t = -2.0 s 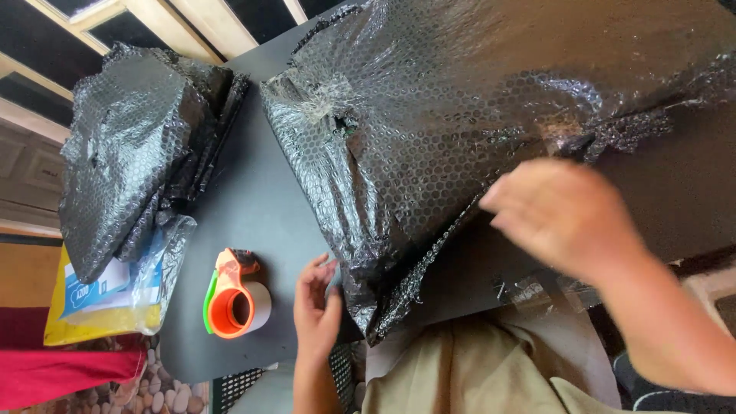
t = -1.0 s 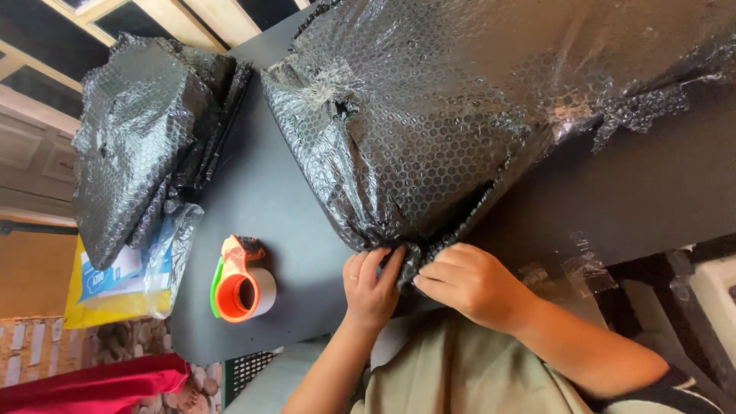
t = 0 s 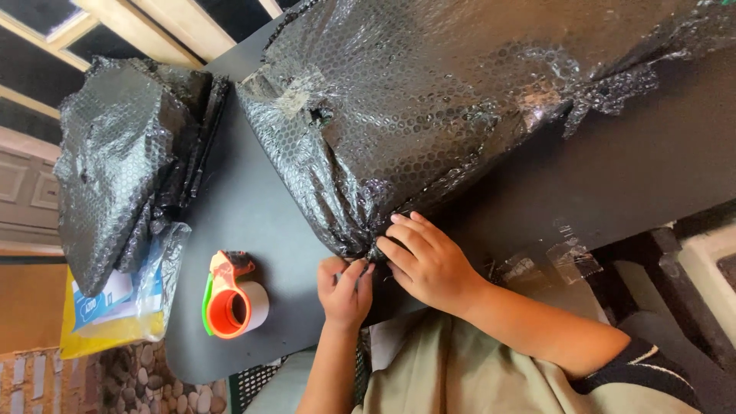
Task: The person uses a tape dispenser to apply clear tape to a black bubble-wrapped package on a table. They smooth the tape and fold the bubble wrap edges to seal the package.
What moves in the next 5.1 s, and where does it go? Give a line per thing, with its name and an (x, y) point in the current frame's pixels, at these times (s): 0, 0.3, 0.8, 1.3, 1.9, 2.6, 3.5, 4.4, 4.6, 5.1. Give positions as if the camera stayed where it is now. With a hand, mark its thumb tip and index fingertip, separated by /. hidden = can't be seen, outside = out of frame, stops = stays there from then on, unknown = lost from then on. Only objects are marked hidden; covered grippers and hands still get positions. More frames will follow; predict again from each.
large black bubble-wrapped package: (460, 75) (465, 79) (457, 82) (443, 87) (447, 86) (436, 78) (438, 73) (433, 89) (436, 85) (436, 95)
left hand: (368, 261)/(363, 261) (369, 257)/(357, 257) (351, 247)/(347, 251) (345, 248)/(343, 250) (349, 243)/(347, 247) (349, 236)/(345, 240) (385, 254)/(364, 246) (303, 233)/(270, 202) (349, 219)/(311, 198) (550, 214)/(579, 204)
right hand: (386, 255)/(376, 237) (387, 248)/(374, 232) (518, 240)/(519, 221) (584, 274)/(577, 273) (439, 300)/(461, 289) (368, 239)/(348, 208) (390, 228)/(363, 214) (660, 180)/(695, 150) (643, 170)/(678, 157) (614, 190)/(642, 198)

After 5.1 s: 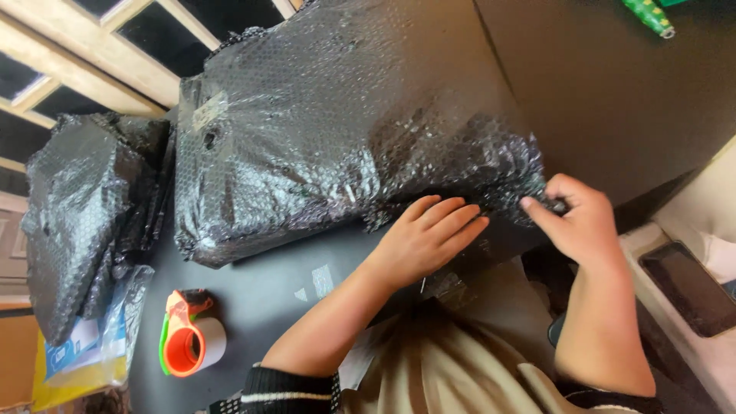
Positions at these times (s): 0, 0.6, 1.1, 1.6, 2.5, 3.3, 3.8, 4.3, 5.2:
large black bubble-wrapped package: (357, 132) (349, 123) (354, 119) (359, 119) (362, 118) (366, 117) (361, 116) (357, 113) (354, 119)
left hand: (460, 231)/(482, 220) (457, 225)/(468, 216) (446, 210)/(461, 204) (452, 211)/(466, 201) (463, 205)/(464, 196) (453, 189)/(455, 188) (456, 191)/(457, 189) (459, 197)/(462, 197) (457, 180)/(453, 184)
right hand: (526, 202)/(550, 208) (501, 226)/(491, 188) (483, 204)/(478, 188) (484, 181)/(476, 185) (474, 183)/(476, 187) (475, 190)/(477, 188) (507, 173)/(505, 180) (479, 174)/(487, 182) (474, 172)/(529, 137)

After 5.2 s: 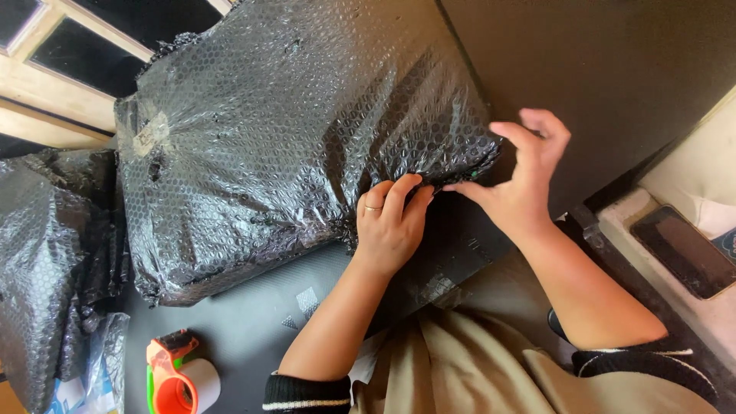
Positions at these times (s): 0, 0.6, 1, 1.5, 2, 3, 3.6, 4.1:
large black bubble-wrapped package: (305, 138) (309, 128) (309, 131) (303, 141) (294, 145) (292, 141) (291, 136) (295, 125)
clear tape strip: (442, 291) (442, 291) (442, 291) (442, 291) (427, 325) hidden hidden hidden
left hand: (429, 188)/(425, 192) (435, 189)/(441, 186) stops
right hand: (446, 175)/(499, 132) (441, 174)/(492, 134) (489, 177)/(554, 104) (481, 297)/(476, 280) (442, 337)/(452, 346) (454, 171)/(451, 146) (457, 166)/(459, 147) (462, 164)/(462, 158)

